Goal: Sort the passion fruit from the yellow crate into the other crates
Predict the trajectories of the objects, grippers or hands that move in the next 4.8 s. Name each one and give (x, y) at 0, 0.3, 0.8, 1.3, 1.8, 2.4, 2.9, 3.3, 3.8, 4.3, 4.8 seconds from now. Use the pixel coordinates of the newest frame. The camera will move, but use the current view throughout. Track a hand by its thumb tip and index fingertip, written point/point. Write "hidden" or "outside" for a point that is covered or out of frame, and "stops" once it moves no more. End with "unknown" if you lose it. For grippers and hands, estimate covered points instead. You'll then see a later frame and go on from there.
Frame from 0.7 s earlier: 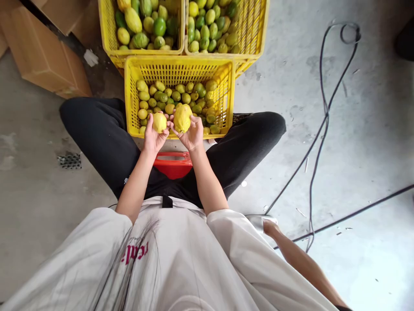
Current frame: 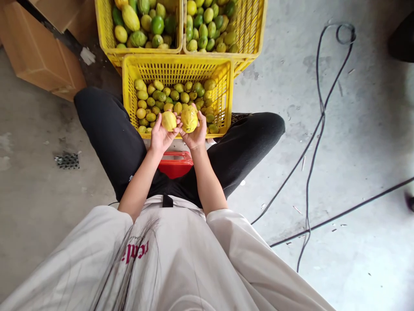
large bumpy yellow fruit: (189, 119) (182, 117) (189, 117) (190, 114) (188, 119) (180, 122) (186, 115) (187, 118) (188, 115) (181, 124) (171, 93)
small yellow fruit: (169, 121) (158, 123) (155, 121) (166, 118) (160, 121) (163, 129) (163, 120) (167, 123) (162, 117) (162, 128) (153, 133)
left hand: (160, 111)/(170, 106) (147, 113)/(159, 107) (148, 112)/(154, 105) (156, 111)/(166, 103) (150, 111)/(162, 107) (161, 113)/(163, 114) (153, 111)/(160, 104) (159, 114)/(167, 110) (153, 113)/(161, 106) (159, 117)/(163, 118) (144, 128)/(147, 127)
right hand: (196, 110)/(191, 103) (193, 109)/(183, 108) (206, 103)/(194, 103) (200, 105)/(190, 103) (200, 107)/(186, 107) (181, 112)/(176, 114) (193, 109)/(187, 105) (188, 109)/(179, 110) (194, 113)/(188, 104) (182, 113)/(178, 115) (174, 80)/(169, 80)

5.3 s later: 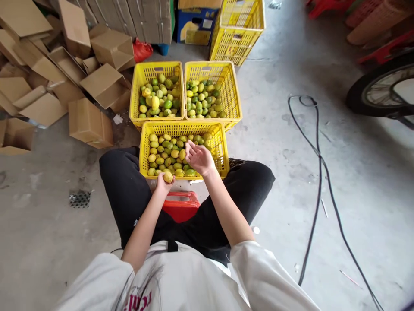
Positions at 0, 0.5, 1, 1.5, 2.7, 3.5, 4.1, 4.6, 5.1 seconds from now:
small yellow fruit: (168, 177) (180, 161) hidden hidden hidden hidden hidden hidden hidden
left hand: (165, 173)/(167, 172) (178, 153)/(180, 151) (195, 167)/(198, 167) (191, 182)/(192, 177) (191, 188)/(190, 183) stops
right hand: (193, 146)/(190, 140) (213, 154)/(217, 150) (298, 225)/(300, 225) (299, 180)/(296, 179) (197, 151)/(196, 153) (197, 156)/(199, 156) stops

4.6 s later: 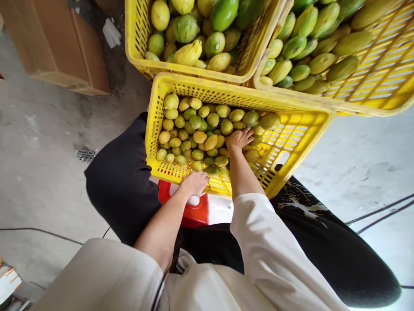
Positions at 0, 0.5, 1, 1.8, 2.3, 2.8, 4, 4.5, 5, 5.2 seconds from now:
right hand: (227, 134)/(236, 133) (226, 135)/(233, 134) (226, 134)/(234, 131) (233, 132)/(232, 132) (224, 122)/(219, 119) (241, 129)/(237, 125) (225, 137)/(230, 125) unknown

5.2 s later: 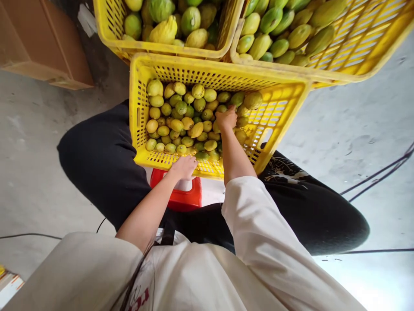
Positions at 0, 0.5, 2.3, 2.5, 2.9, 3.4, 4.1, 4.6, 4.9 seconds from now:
large round yellow-green fruit: hidden hidden (222, 138) (208, 148) (194, 158) (177, 179) (169, 185) (175, 185) (174, 180)
oval green fruit: hidden hidden hidden (214, 130) (193, 137) (237, 168) (225, 192) (205, 175) (206, 165)
left hand: (195, 176)/(195, 165) (195, 176)/(195, 165) (193, 173)/(193, 162) (202, 172)/(199, 157) (204, 149)/(204, 144) (187, 174)/(183, 169) (161, 171)/(175, 171) (171, 172)/(179, 171) (170, 168)/(179, 166)
right hand: (218, 114)/(228, 108) (219, 111)/(223, 104) (219, 120)/(215, 123) (225, 128)/(213, 123) (200, 145)/(199, 127) (260, 196)/(244, 170) (272, 225)/(236, 198) (217, 165)/(210, 176) (220, 160)/(211, 155)

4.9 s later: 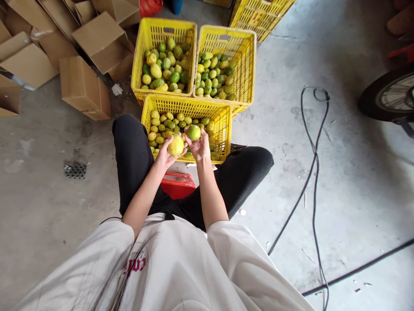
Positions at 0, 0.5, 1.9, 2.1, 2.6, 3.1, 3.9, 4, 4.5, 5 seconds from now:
oval green fruit: (193, 133) (198, 137) (197, 133) (203, 137) (199, 134) (201, 141) (201, 137) (200, 137) (204, 137) (194, 142)
left hand: (173, 133)/(178, 133) (167, 132)/(177, 130) (166, 133)/(174, 126) (162, 130)/(174, 128) (164, 135)/(175, 129) (166, 134)/(173, 125) (166, 136)/(173, 131) (167, 136)/(174, 131) (171, 135)/(178, 131) (164, 135)/(174, 130)
right hand: (200, 125)/(195, 126) (199, 127)/(197, 127) (207, 128)/(204, 123) (204, 127)/(201, 126) (206, 128)/(205, 126) (202, 131)/(204, 134) (207, 130)/(207, 128) (207, 128)/(206, 127) (209, 126)/(205, 126) (194, 128)/(195, 133)

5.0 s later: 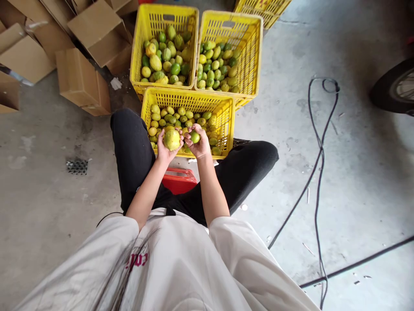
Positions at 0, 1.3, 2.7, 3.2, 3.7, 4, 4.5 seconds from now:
oval green fruit: (195, 136) (202, 129) (199, 135) (197, 138) (197, 135) (198, 131) (195, 135)
left hand: (164, 130)/(174, 125) (159, 127)/(170, 120) (170, 132)/(178, 128) (170, 129)/(176, 128) (168, 128)/(178, 125) (174, 127)/(177, 124) (168, 128)/(179, 125)
right hand: (195, 122)/(196, 128) (208, 121)/(202, 119) (204, 120)/(199, 128) (199, 122)/(200, 128) (206, 120)/(201, 126) (204, 121)/(200, 121) (200, 119)/(196, 127)

